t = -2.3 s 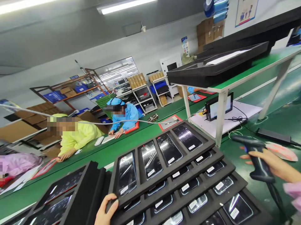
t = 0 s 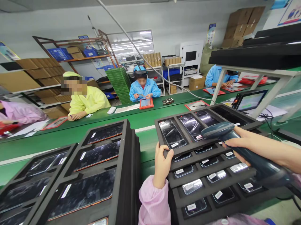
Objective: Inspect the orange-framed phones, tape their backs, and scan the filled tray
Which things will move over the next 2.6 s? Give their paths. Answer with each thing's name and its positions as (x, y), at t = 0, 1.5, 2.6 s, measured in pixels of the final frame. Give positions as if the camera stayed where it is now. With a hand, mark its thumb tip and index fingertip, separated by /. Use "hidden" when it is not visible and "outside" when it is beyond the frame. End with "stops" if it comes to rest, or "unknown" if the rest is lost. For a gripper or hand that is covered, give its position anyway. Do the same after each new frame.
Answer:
black handheld barcode scanner: (240, 149) (215, 177) (217, 182)
right hand: (222, 142)/(224, 138) (199, 174)/(204, 166) (199, 176)/(200, 166)

